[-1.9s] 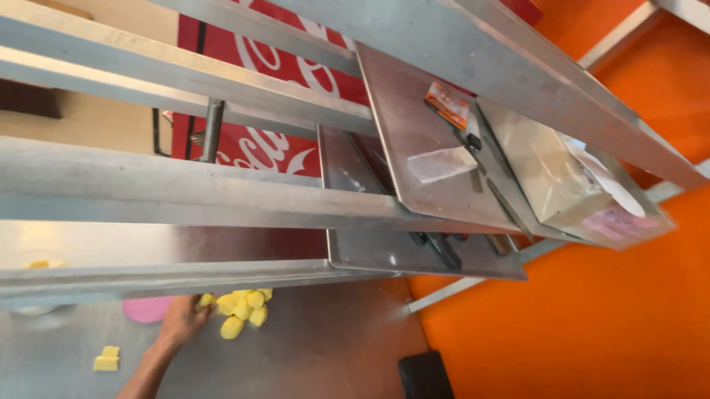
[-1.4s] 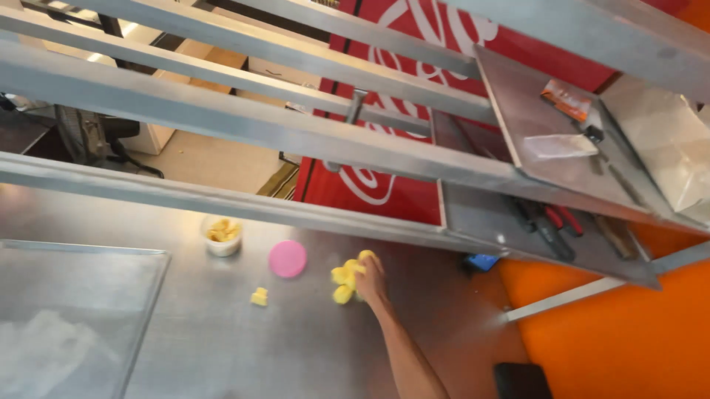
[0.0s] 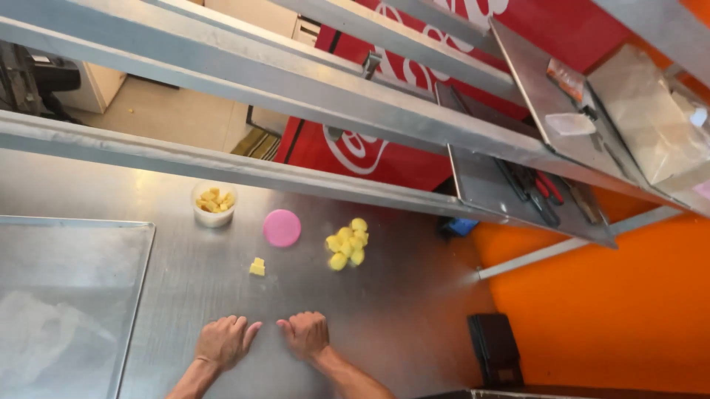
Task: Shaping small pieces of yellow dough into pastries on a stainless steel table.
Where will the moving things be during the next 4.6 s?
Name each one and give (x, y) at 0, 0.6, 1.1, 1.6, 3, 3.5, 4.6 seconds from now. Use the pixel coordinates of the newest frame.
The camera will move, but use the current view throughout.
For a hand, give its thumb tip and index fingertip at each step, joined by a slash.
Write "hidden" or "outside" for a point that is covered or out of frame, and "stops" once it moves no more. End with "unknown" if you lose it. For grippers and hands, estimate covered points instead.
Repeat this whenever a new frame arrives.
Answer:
yellow dough piece: hidden (240, 356) (234, 386) (214, 388) (221, 355) (217, 343) (217, 335)
yellow dough piece: hidden (294, 351) (301, 376) (313, 375) (313, 348) (317, 334) (297, 336)
left hand: (262, 323)/(242, 332) (252, 355)/(241, 341) (244, 380)/(234, 347) (245, 378)/(235, 357) (215, 325)/(211, 297) (214, 359)/(200, 331) (217, 317)/(218, 320)
right hand: (281, 318)/(298, 331) (288, 346)/(295, 338) (286, 376)/(295, 340) (297, 378)/(300, 357) (309, 330)/(304, 304) (322, 337)/(326, 312) (305, 317)/(298, 322)

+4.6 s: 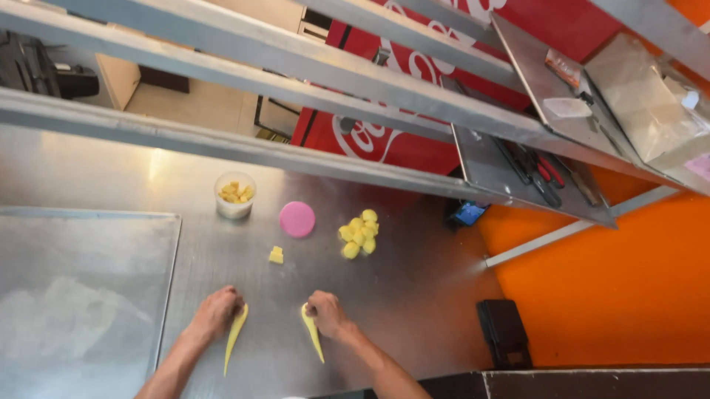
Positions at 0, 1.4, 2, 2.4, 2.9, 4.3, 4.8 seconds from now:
yellow dough piece: (236, 329) (224, 337) (228, 337) (226, 332) hidden (226, 337) (223, 361)
left hand: (236, 313)/(237, 315) (252, 280)/(236, 264) (224, 371)/(222, 370) outside/(221, 383) unknown
right hand: (319, 312)/(313, 317) (319, 268)/(318, 262) (316, 368)/(323, 370) (314, 386)/(336, 385) (270, 266)/(274, 262) (317, 320)/(312, 318) (311, 310)/(310, 311)

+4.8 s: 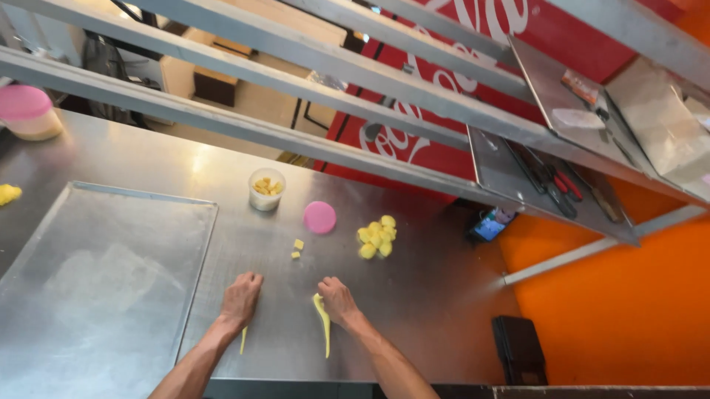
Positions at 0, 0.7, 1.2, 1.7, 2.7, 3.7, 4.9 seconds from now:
yellow dough piece: (244, 332) (249, 312) (250, 310) (253, 308) (255, 307) (248, 358) (286, 321)
left hand: (252, 290)/(257, 288) (283, 261)/(271, 266) (281, 267)/(266, 274) (280, 260)/(271, 268) (252, 307)/(255, 293) (241, 370)/(248, 343) (344, 365)/(342, 351)
right hand: (327, 297)/(326, 296) (308, 272)/(309, 273) (296, 275)/(308, 284) (302, 266)/(311, 276) (361, 313)/(357, 320) (355, 325)/(354, 330) (334, 319)/(330, 304)

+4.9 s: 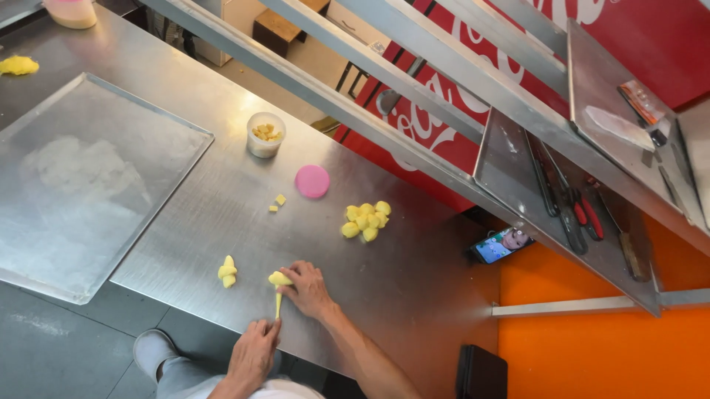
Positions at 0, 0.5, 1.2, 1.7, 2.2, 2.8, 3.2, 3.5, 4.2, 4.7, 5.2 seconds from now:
yellow dough piece: (227, 272) (227, 272) (238, 284) (252, 292) (259, 295) (258, 300) stops
yellow dough piece: (280, 283) (276, 314) (282, 318) (280, 305) (273, 301) (272, 307) stops
yellow dough piece: hidden hidden hidden (341, 204) (341, 204) (364, 206) (307, 224) (235, 242) (216, 265) (200, 283) (279, 314)
yellow dough piece: hidden hidden hidden (349, 233) (349, 233) (349, 233) (313, 296) (326, 299) (311, 317) (300, 330) (308, 320)
left hand: (275, 339)/(278, 325) (261, 367)/(272, 356) (241, 291)/(236, 283) (255, 288)/(255, 288) (264, 293)/(257, 290) (349, 223)/(345, 213) (301, 235)/(306, 227) (233, 252)/(240, 243) (256, 245)/(236, 251) (221, 290)/(223, 275) (290, 315)/(307, 287)
right hand: (280, 288)/(282, 272) (278, 326)/(284, 308) (268, 322)/(288, 311) (279, 301)/(286, 296) (271, 295)/(277, 294) (358, 254)/(359, 249) (313, 292)/(323, 286) (317, 297)/(320, 287) (304, 272)/(318, 293) (297, 325)/(307, 315) (301, 310)/(300, 305)

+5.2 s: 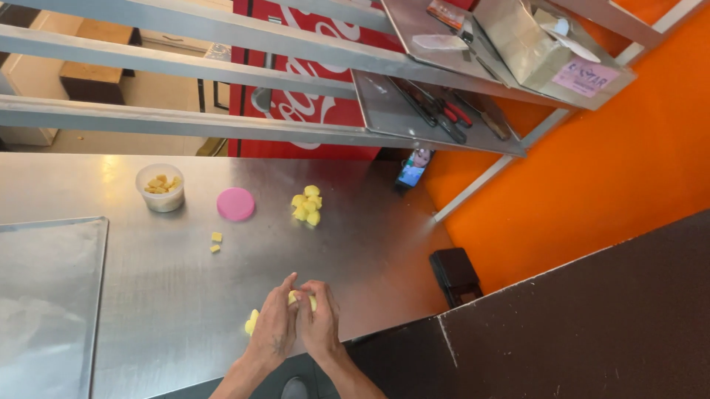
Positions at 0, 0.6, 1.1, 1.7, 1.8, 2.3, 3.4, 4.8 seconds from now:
yellow dough piece: (292, 298) (237, 290) (203, 284) (200, 267) (209, 278) (195, 280) (203, 318) (197, 282)
yellow dough piece: (311, 301) (324, 281) (311, 281) (314, 275) (313, 278) (319, 284) (310, 299) (297, 282)
left hand: (295, 304)/(295, 275) (267, 308)/(263, 313) (203, 268)/(176, 250) (192, 253)/(172, 237) (196, 265)/(176, 250) (175, 274)/(159, 251) (211, 292)/(195, 280) (232, 268)/(218, 249)
right hand: (303, 293)/(299, 291) (307, 278)/(321, 283) (305, 247)/(318, 234) (312, 242)/(321, 228) (313, 251)/(320, 236) (318, 262)/(318, 247) (303, 282)/(303, 273) (265, 257)/(264, 240)

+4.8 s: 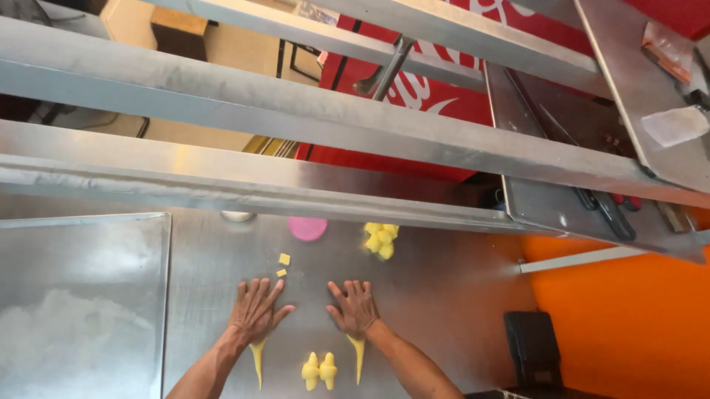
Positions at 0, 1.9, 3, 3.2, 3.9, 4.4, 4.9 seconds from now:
yellow dough piece: (257, 352) hidden (253, 354) (254, 349) (252, 337) (255, 349) (256, 350)
yellow dough piece: (358, 350) (354, 334) (354, 356) (353, 356) (353, 355) (356, 356) (358, 350)
right hand: (328, 309)/(330, 287) (281, 272)/(285, 269) (355, 339)/(356, 340) (356, 343)/(357, 344) (361, 354)/(353, 347) (333, 310)/(339, 308) (323, 303)/(334, 311)

